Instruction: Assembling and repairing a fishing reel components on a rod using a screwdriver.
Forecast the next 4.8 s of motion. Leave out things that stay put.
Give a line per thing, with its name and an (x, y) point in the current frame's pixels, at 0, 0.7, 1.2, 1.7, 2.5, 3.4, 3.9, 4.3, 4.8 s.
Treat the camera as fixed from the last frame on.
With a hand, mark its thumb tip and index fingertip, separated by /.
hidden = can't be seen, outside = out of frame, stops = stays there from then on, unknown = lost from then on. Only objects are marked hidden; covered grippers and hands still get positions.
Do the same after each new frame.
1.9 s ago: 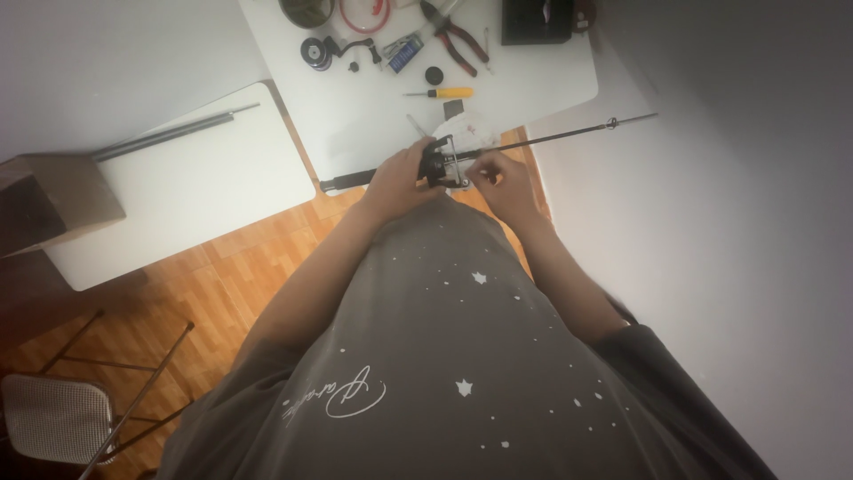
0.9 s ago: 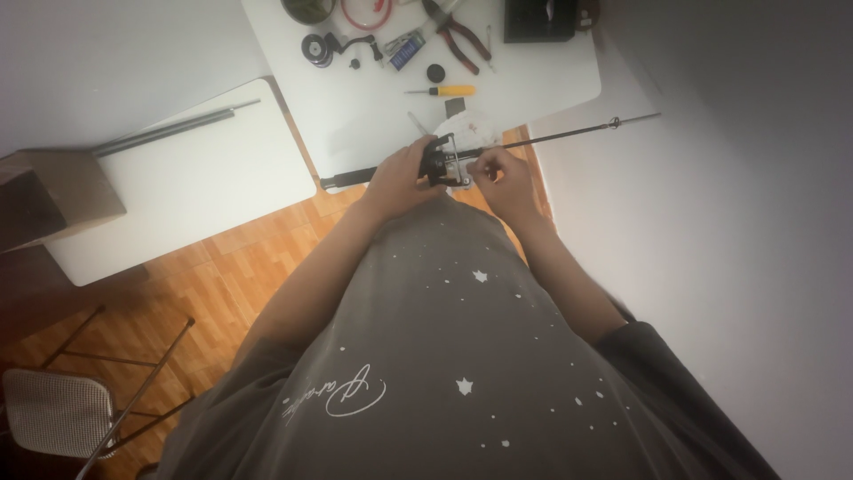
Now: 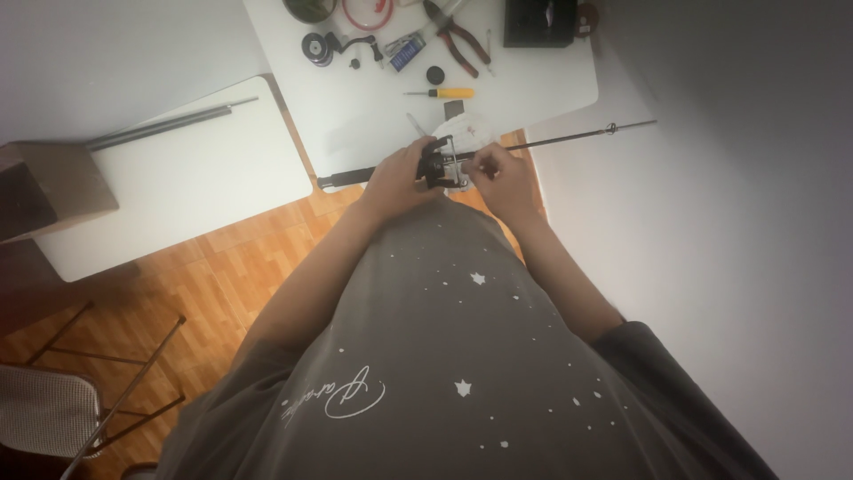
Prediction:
white cotton swab: (461, 167) (463, 169) (466, 171) (462, 171) (459, 181) (459, 186) (454, 182) (452, 182) (469, 183)
left hand: (441, 190)/(432, 139) (442, 189)/(432, 138) (442, 187)/(427, 129) (433, 166)/(430, 139) (422, 150)/(424, 152) (433, 159)/(422, 151) stops
right hand: (467, 167)/(478, 167) (470, 171)/(477, 170) (473, 167)/(481, 169) (470, 171)/(476, 171) (463, 183)/(475, 182) (464, 190)/(468, 185) (459, 188)/(461, 185) (457, 191)/(460, 184) (475, 185)/(483, 180)

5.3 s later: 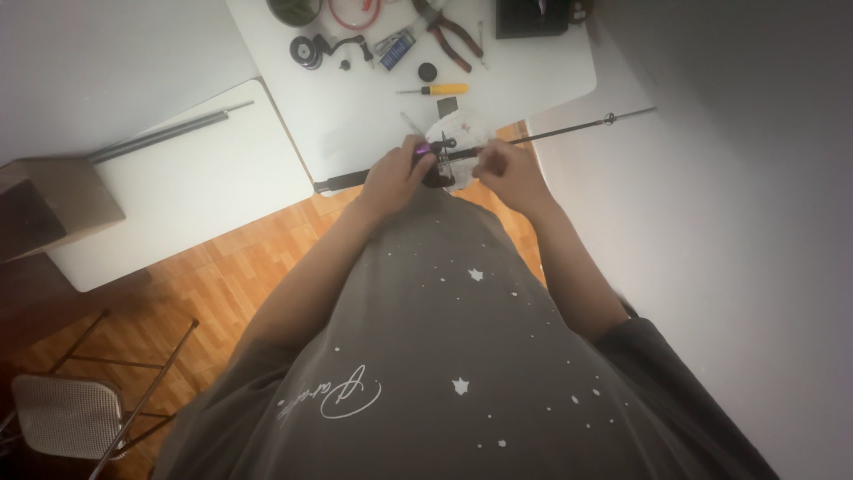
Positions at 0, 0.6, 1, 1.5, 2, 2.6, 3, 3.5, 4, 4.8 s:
white cotton swab: (471, 171) (462, 156) (458, 158) (460, 169) (451, 168) (451, 163) (441, 171) stops
left hand: (430, 156)/(421, 145) (434, 162)/(422, 142) (431, 158)/(423, 143) (438, 167)/(425, 145) (441, 176)/(429, 145) (442, 180)/(432, 150) (441, 181)/(432, 149) stops
right hand: (479, 174)/(483, 164) (473, 158)/(479, 159) (468, 160)/(477, 162) (469, 175)/(475, 173) (461, 176)/(469, 170) (459, 174)/(469, 165) (449, 183)/(457, 172) (447, 179)/(453, 167) (445, 185)/(451, 170) (451, 187)/(454, 172)

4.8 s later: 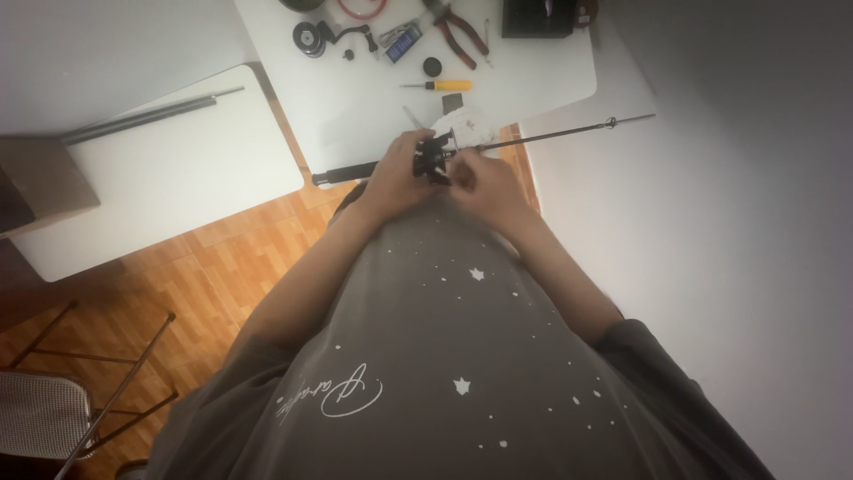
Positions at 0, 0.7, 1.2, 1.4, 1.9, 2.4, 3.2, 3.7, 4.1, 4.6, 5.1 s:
white cotton swab: (444, 176) (447, 170) (447, 166) (459, 152) (450, 152) hidden hidden hidden hidden hidden hidden
right hand: (452, 187)/(456, 171) (452, 189)/(455, 182) (453, 181)/(460, 172) (466, 161)/(465, 152) (458, 164)/(452, 143) (447, 160)/(443, 158) (441, 152)/(443, 156) (445, 175)/(450, 174) (446, 174)/(452, 179) stops

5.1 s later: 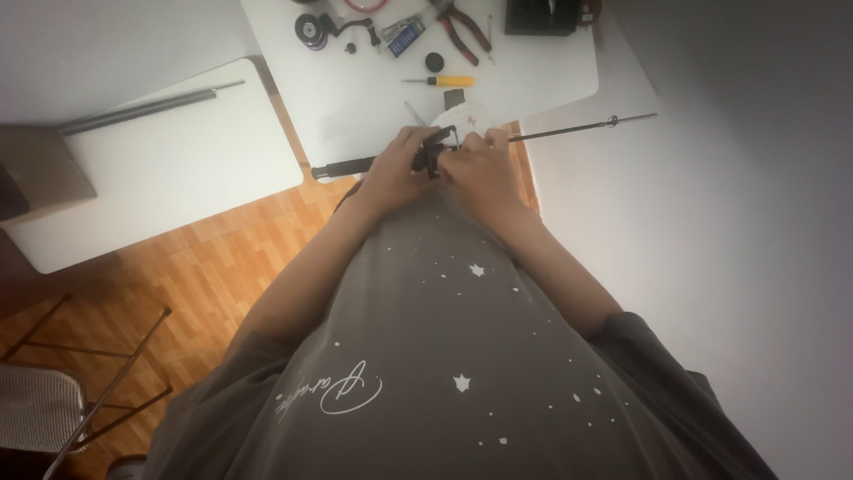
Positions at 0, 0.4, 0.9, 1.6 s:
black fishing rod with reel: (433, 152) (438, 154) (445, 150) (456, 151)
left hand: (442, 180)/(435, 128) (437, 179)/(431, 125) (429, 170)/(433, 144) (427, 175)/(434, 149)

